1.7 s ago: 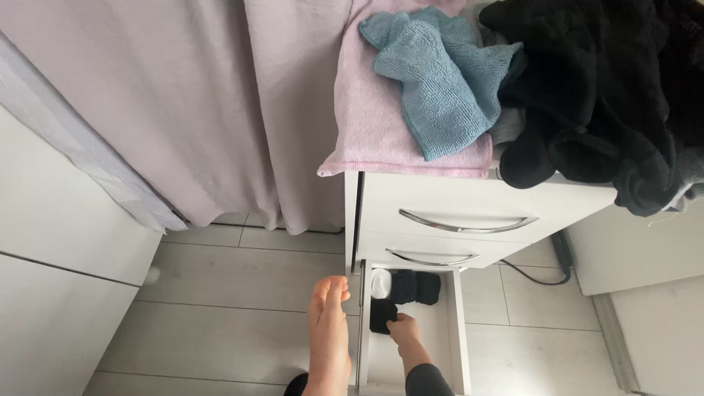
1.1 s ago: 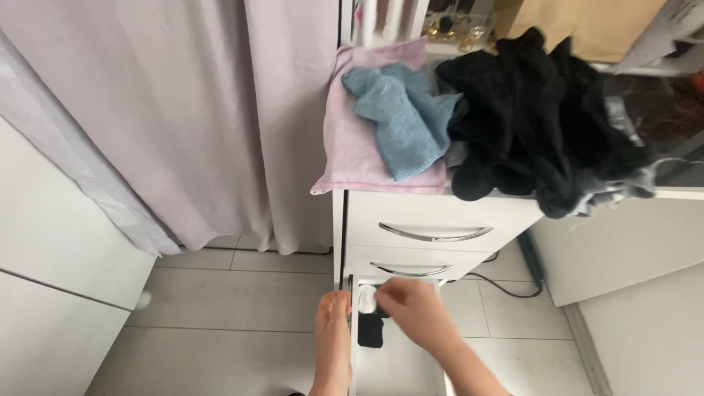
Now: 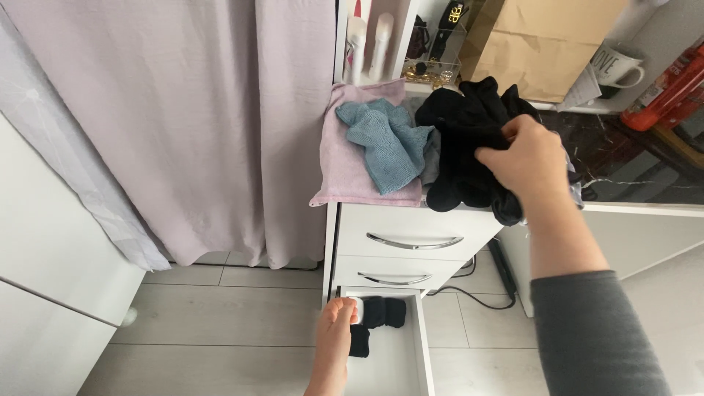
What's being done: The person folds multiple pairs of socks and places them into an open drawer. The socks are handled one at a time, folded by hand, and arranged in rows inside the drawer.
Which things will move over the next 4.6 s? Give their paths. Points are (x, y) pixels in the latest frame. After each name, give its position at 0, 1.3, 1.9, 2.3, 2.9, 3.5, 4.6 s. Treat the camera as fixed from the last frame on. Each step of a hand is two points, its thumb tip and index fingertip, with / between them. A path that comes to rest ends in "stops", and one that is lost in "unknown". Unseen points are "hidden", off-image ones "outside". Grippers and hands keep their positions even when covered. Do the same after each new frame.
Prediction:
pair of black socks: (495, 137) (388, 332) (393, 332) (424, 318) (390, 298) (389, 323) (368, 316)
left hand: (350, 303)/(357, 304) (399, 350)/(403, 332) (392, 366)/(391, 361) (380, 336)/(375, 329) (323, 295)/(328, 284) (388, 313)/(385, 304) (350, 302)/(355, 300)
right hand: (483, 152)/(503, 136) (415, 319)/(418, 309) (398, 323)/(395, 313) (466, 299)/(463, 302) (456, 312)/(463, 295) (385, 315)/(382, 305) (384, 333)/(379, 319)

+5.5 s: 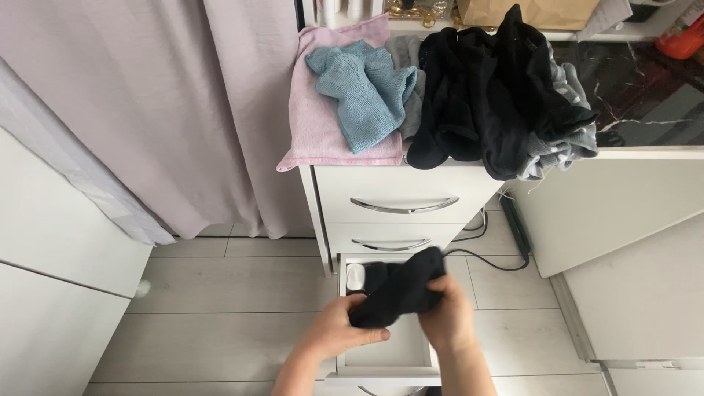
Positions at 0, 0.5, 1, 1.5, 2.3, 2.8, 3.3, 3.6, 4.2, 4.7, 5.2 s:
pair of black socks: (400, 290) (411, 280) (410, 294) (417, 298) (426, 301) (407, 295) (431, 297) (419, 299) (408, 294) (380, 291) (385, 300)
left hand: (389, 335)/(381, 314) (365, 291)/(386, 287) (341, 277)/(390, 295) (356, 302)/(385, 311) (376, 339)/(372, 325) (364, 317)/(364, 312) (377, 313)/(371, 307) (364, 300)/(360, 308) (351, 301)/(346, 294) (310, 270)/(305, 275) (346, 272)/(351, 298)
right hand: (431, 285)/(422, 269) (458, 274)/(459, 266) (463, 279)/(455, 266) (466, 280)/(457, 269) (479, 257)/(473, 259) (444, 281)/(444, 267) (502, 259)/(497, 267) (479, 260)/(472, 265) (471, 260)/(458, 261) (436, 262)/(415, 260) (419, 266)/(389, 261)

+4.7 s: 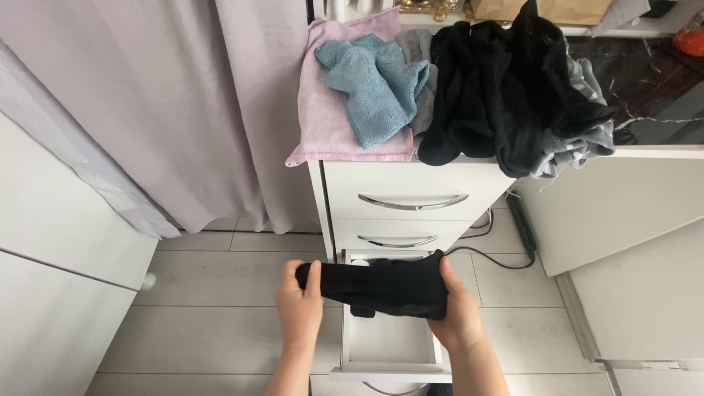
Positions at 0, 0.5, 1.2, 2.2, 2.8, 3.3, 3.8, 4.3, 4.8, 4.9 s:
pair of black socks: (385, 286) (390, 296) (401, 290) (382, 287) (356, 284) (363, 274) (356, 277) (356, 292) (351, 281) (354, 277)
left hand: (315, 264)/(310, 269) (352, 266)/(356, 293) (365, 279)/(367, 280) (370, 277)/(368, 285) (353, 272)/(352, 270) (364, 289)/(369, 283) (352, 270)/(360, 267) (337, 280)/(349, 280) (321, 262)/(346, 259) (329, 260)/(352, 255)
right hand: (442, 258)/(420, 256) (425, 262)/(394, 256) (441, 255)/(414, 260) (412, 262)/(392, 258) (365, 290)/(363, 290) (366, 305)/(366, 290) (370, 308)/(372, 304) (386, 305)/(383, 293) (363, 303)/(364, 303) (367, 296)/(364, 295)

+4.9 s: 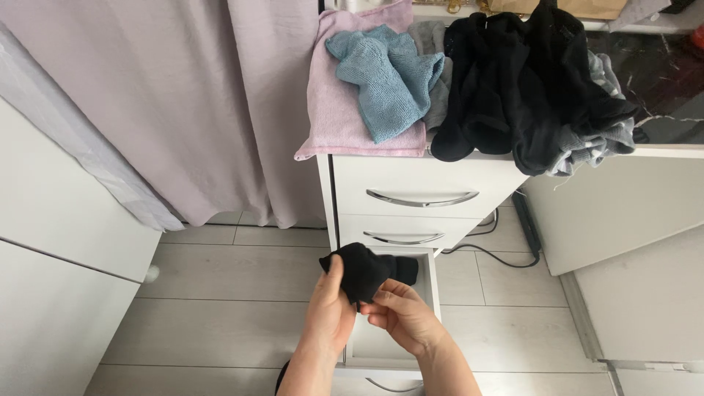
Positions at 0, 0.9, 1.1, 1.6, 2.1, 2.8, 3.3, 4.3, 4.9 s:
pair of black socks: (359, 273) (364, 276) (369, 278) (386, 271) (386, 275) (396, 280) (378, 286) (376, 295) (387, 283)
left hand: (334, 255)/(357, 250) (349, 264)/(356, 258) (358, 269)/(352, 265) (376, 286)/(372, 290) (367, 277)/(366, 283) (377, 286)/(384, 283) (360, 271)/(358, 275) (359, 270)/(357, 274) (376, 275)/(371, 285)
right hand: (371, 292)/(368, 291) (375, 309)/(375, 278) (389, 272)/(377, 259) (391, 269)/(390, 262) (399, 266)/(392, 264) (388, 274)/(398, 263) (370, 290)/(375, 270) (378, 276)/(380, 279) (401, 268)/(396, 271)

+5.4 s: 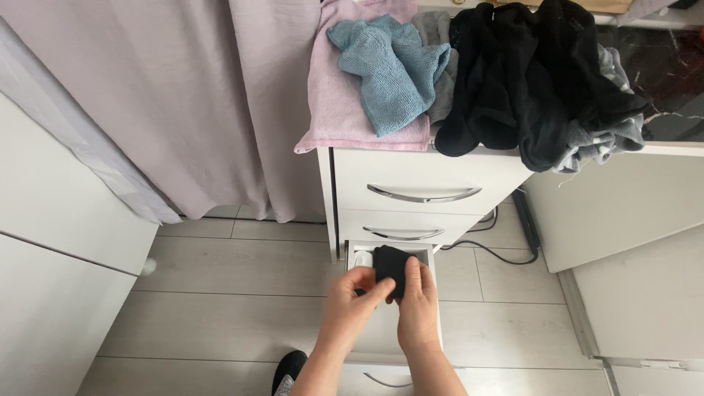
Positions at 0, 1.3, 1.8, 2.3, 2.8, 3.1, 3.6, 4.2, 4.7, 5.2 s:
pair of black socks: (391, 271) (373, 303) (374, 298) (383, 291) (383, 302) (382, 304) (375, 300) (381, 283) (383, 281) (393, 273)
left hand: (392, 284)/(386, 285) (372, 270)/(371, 284) (380, 268)/(368, 287) (370, 261)/(369, 269) (381, 269)/(369, 294) (382, 269)/(362, 298) (378, 268)/(349, 291) (386, 272)/(381, 279) (398, 285)/(383, 288) (383, 279)/(376, 271)
right hand: (414, 260)/(398, 268) (358, 300)/(364, 296) (387, 265)/(378, 284) (407, 264)/(409, 293) (391, 269)/(388, 277) (389, 271)/(389, 282) (387, 267)/(384, 277) (404, 263)/(392, 269) (415, 264)/(404, 285) (406, 269)/(408, 262)

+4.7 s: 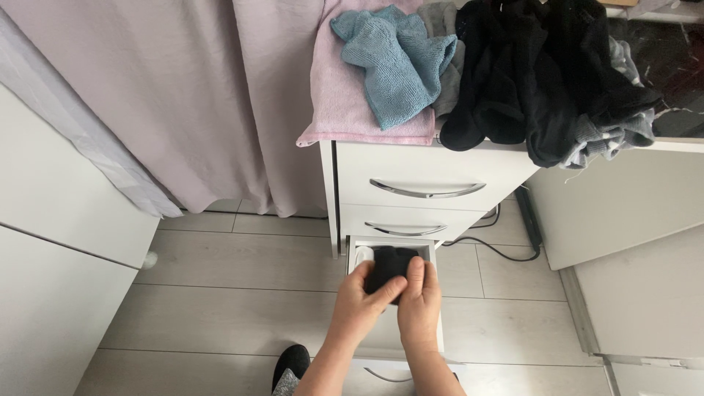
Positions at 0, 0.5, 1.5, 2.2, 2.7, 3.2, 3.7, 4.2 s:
pair of black socks: (387, 277) (397, 269) (395, 296) (394, 292) (396, 290) (398, 291) (393, 287) (384, 286)
left hand: (403, 281)/(387, 284) (387, 274)/(380, 266) (357, 250)/(364, 254) (354, 251)/(361, 254) (355, 251)/(362, 255) (353, 253)/(361, 256) (354, 249)/(360, 254) (356, 254)/(363, 255)
right hand: (419, 260)/(408, 281) (410, 265)/(412, 258) (402, 297)/(406, 293) (402, 300)/(402, 308) (376, 313)/(365, 308) (392, 319)/(391, 326) (390, 302)/(384, 301) (390, 261)/(386, 269)

